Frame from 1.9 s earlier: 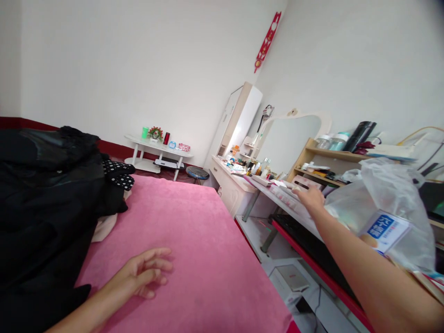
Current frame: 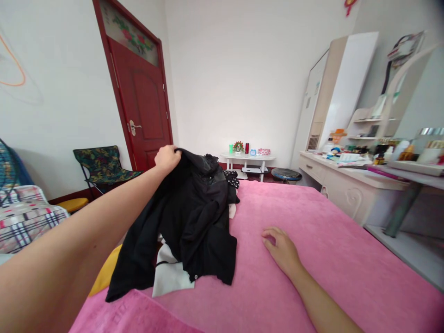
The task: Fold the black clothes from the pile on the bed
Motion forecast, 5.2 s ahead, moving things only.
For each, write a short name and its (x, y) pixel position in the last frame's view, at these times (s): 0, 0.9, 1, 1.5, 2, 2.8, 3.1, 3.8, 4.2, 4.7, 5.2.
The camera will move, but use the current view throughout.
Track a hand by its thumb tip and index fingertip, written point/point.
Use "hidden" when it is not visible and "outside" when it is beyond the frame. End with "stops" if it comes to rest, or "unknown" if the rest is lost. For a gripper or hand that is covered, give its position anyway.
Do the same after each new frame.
black long-sleeved jacket with leather panels: (186, 211) (215, 258) (231, 252) (256, 249) (282, 246) (277, 239) (280, 233) (281, 233) (274, 245) (302, 250) (296, 291)
left hand: (182, 151)/(181, 150) (221, 227)/(225, 199) (224, 231)/(226, 204) unknown

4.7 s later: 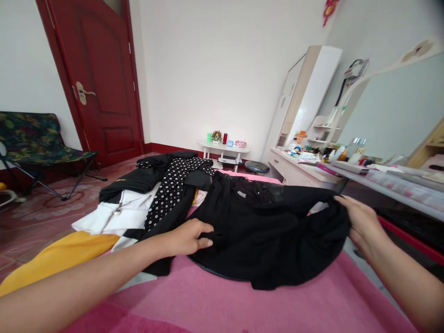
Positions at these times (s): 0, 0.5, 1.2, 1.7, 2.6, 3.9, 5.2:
black long-sleeved jacket with leather panels: (264, 233) (256, 267) (266, 261) (253, 241) (247, 228) (249, 245) (248, 233)
left hand: (214, 246)/(209, 248) (173, 217)/(172, 219) (237, 207)/(241, 206) (214, 173)/(215, 173) (216, 232)/(238, 219) (172, 270)/(189, 272) (224, 171)/(225, 167)

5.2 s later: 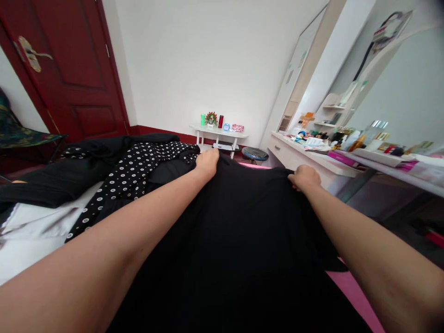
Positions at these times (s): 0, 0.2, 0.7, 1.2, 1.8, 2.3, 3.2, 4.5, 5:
black long-sleeved jacket with leather panels: (243, 245) (243, 242) (242, 238) (233, 248) (230, 240) (232, 243) (234, 247) (246, 252) (246, 242)
left hand: (212, 162)/(215, 156) (213, 172)/(215, 168) (214, 189)/(214, 180) (191, 181)/(198, 177) (189, 197)/(195, 194) (187, 189)/(196, 183) (205, 201)/(200, 199) unknown
right hand: (291, 178)/(294, 178) (285, 182)/(287, 179) (274, 195)/(279, 196) (270, 210)/(275, 204) (270, 211)/(275, 204) (269, 211)/(274, 204) (269, 211)/(274, 204) (343, 216)/(337, 206) (277, 200)/(283, 203)

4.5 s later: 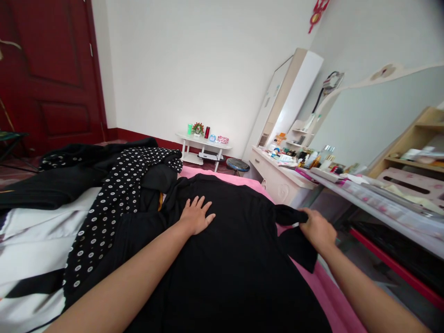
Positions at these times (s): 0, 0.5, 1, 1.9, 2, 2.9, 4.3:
black long-sleeved jacket with leather panels: (229, 254) (229, 245) (226, 240) (218, 257) (218, 256) (233, 266) (242, 251)
right hand: (301, 219)/(298, 211) (255, 207)/(260, 209) (253, 192)/(253, 194) (219, 219)/(223, 209) (219, 219)/(223, 209) (207, 235)/(202, 233) (241, 194)/(239, 187)

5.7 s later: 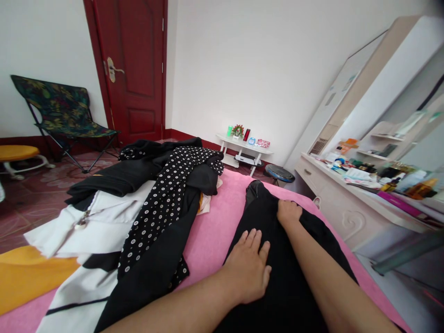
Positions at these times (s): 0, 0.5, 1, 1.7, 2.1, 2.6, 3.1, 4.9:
black long-sleeved jacket with leather panels: (284, 259) (285, 260) (290, 267) (300, 298) (298, 299) (298, 306) outside outside
left hand: (274, 268)/(271, 242) (276, 284)/(277, 285) (276, 275)/(287, 270) (286, 291)/(276, 255) (287, 291)/(276, 255) (286, 292)/(277, 257) (264, 243)/(261, 228) (282, 287)/(284, 267)
right hand: (282, 206)/(280, 204) (262, 199)/(264, 198) (260, 201)/(266, 190) (322, 230)/(324, 238) (338, 262)/(346, 266) (386, 200)/(392, 199) (287, 310)/(284, 310) outside/(403, 204)

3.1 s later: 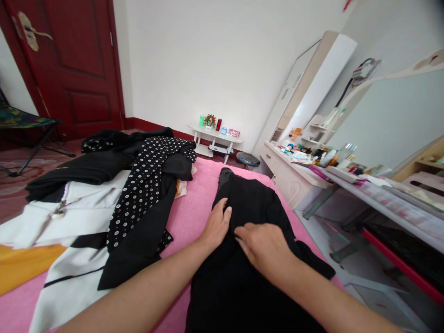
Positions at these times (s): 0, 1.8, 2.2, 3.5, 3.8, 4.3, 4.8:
black long-sleeved jacket with leather panels: (246, 254) (254, 259) (250, 256) (241, 241) (240, 239) (236, 238) (232, 250)
left hand: (229, 207)/(228, 199) (241, 232)/(244, 221) (230, 218)/(237, 201) (220, 182)/(224, 174) (252, 229)/(250, 211) (251, 227)/(248, 211) (235, 229)/(240, 220)
right hand: (240, 238)/(240, 241) (318, 173)/(299, 167) (304, 289)/(304, 262) (258, 269)/(250, 273) (254, 202)/(251, 193) (241, 186)/(244, 184) (246, 213)/(248, 204)

